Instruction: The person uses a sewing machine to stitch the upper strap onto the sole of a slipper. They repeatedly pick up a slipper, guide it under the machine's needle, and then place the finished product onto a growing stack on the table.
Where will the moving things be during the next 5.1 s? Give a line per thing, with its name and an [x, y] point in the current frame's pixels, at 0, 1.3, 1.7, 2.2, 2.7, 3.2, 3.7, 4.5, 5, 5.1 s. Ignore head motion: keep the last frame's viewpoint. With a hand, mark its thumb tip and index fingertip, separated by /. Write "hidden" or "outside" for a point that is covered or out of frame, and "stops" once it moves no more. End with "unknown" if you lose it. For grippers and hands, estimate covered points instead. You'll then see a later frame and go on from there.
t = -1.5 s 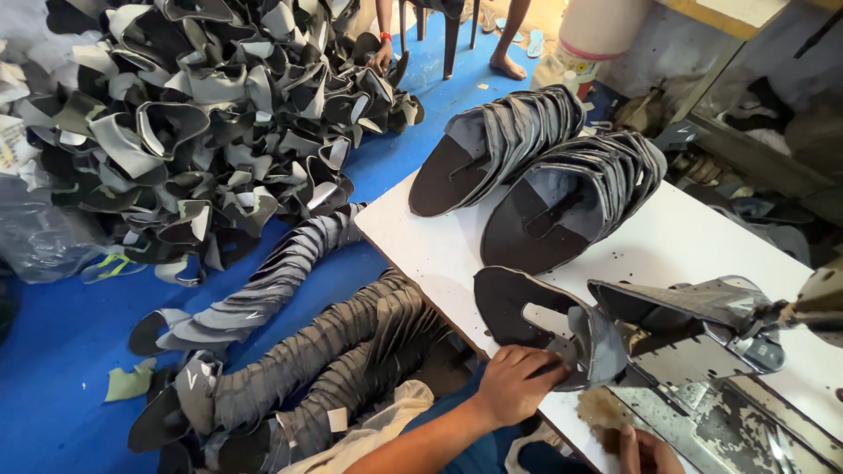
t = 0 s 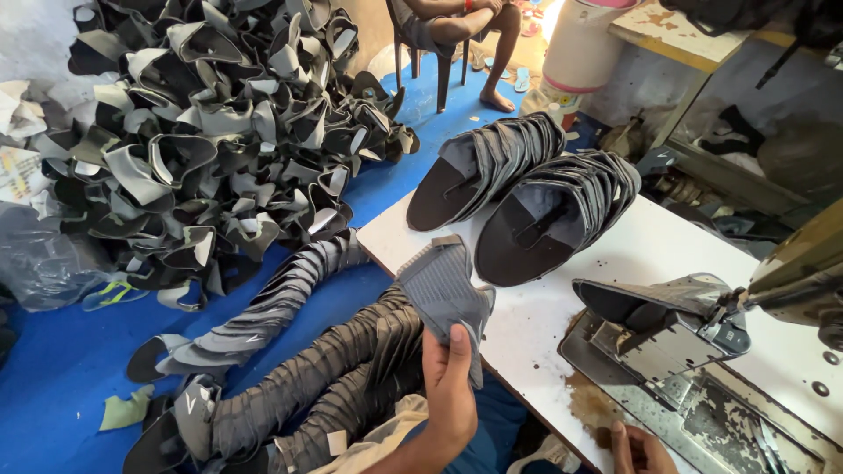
grey and black shoe upper: [448, 298] [453, 303] [455, 303] [507, 330] [513, 340] stops
left hand: [453, 331]/[465, 312] [468, 336]/[471, 309] [469, 337]/[471, 307] [542, 385]/[535, 357] [539, 397]/[549, 366] stops
right hand: [618, 426]/[621, 432] [639, 437]/[651, 448] [636, 439]/[649, 449] [649, 429]/[663, 442] [637, 442]/[647, 461] [637, 439]/[651, 456] [638, 450]/[649, 461] [632, 442]/[644, 453] [633, 447]/[647, 459] [636, 443]/[651, 456]

